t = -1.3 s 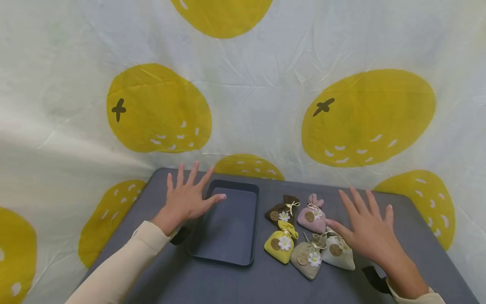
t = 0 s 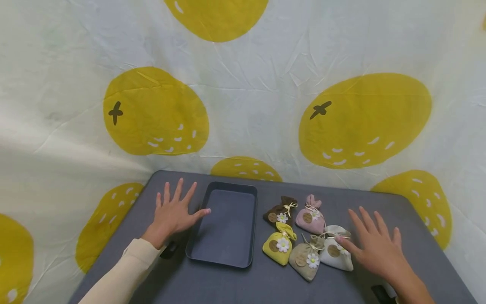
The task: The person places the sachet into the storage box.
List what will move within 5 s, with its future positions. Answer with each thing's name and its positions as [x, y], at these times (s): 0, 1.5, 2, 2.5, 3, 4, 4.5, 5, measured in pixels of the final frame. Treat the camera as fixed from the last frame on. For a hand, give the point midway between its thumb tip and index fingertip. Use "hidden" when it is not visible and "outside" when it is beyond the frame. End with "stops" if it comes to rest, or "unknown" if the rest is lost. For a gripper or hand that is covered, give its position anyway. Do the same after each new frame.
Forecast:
white fabric sachet: [336, 253] [335, 251] [336, 251] [339, 242] [334, 231] [310, 212] [295, 205] [282, 198]
left hand: [206, 196] [203, 216] [202, 221] stops
right hand: [349, 224] [346, 252] [349, 250] [353, 244] [347, 233] [322, 213] [307, 205] [294, 199]

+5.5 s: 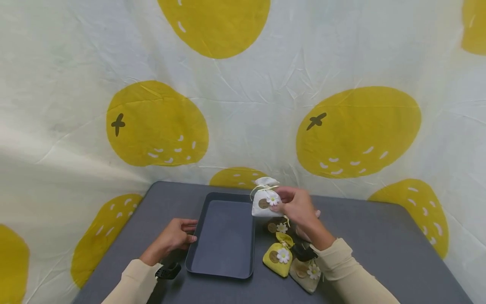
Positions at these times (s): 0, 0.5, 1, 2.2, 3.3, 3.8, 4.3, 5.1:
white fabric sachet: [267, 202] [249, 197] [236, 194] [221, 189] [218, 194] [217, 197] [217, 198] [217, 201]
right hand: [276, 201] [259, 198] [245, 195] [228, 189] [225, 194] [225, 196] [225, 197] [232, 196]

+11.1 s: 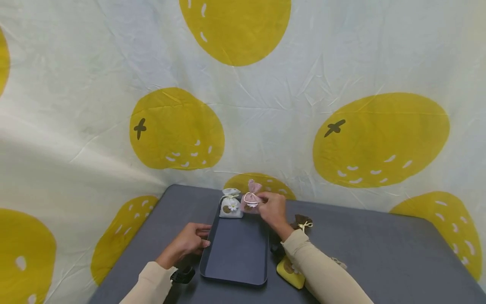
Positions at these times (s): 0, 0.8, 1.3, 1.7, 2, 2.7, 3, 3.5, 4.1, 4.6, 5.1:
beige burlap sachet: [339, 264] [339, 264] [339, 264] [339, 264] [339, 264] [339, 264] [332, 280] [330, 284] [342, 275] [337, 255] [316, 241]
right hand: [263, 200] [262, 203] [263, 208] [277, 207] [307, 221] [348, 285] [335, 282] [334, 284] [341, 272] [332, 252] [316, 237]

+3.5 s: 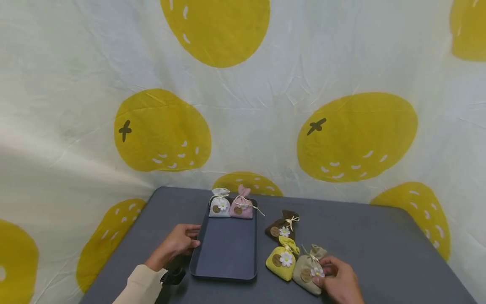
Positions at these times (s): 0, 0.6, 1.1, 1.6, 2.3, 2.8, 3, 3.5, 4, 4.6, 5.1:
beige burlap sachet: [309, 272] [316, 263] [312, 246] [294, 234] [261, 222] [237, 218] [229, 218] [220, 217] [215, 215] stops
right hand: [320, 274] [326, 263] [317, 244] [302, 231] [273, 220] [249, 216] [242, 215] [233, 213] [226, 212] stops

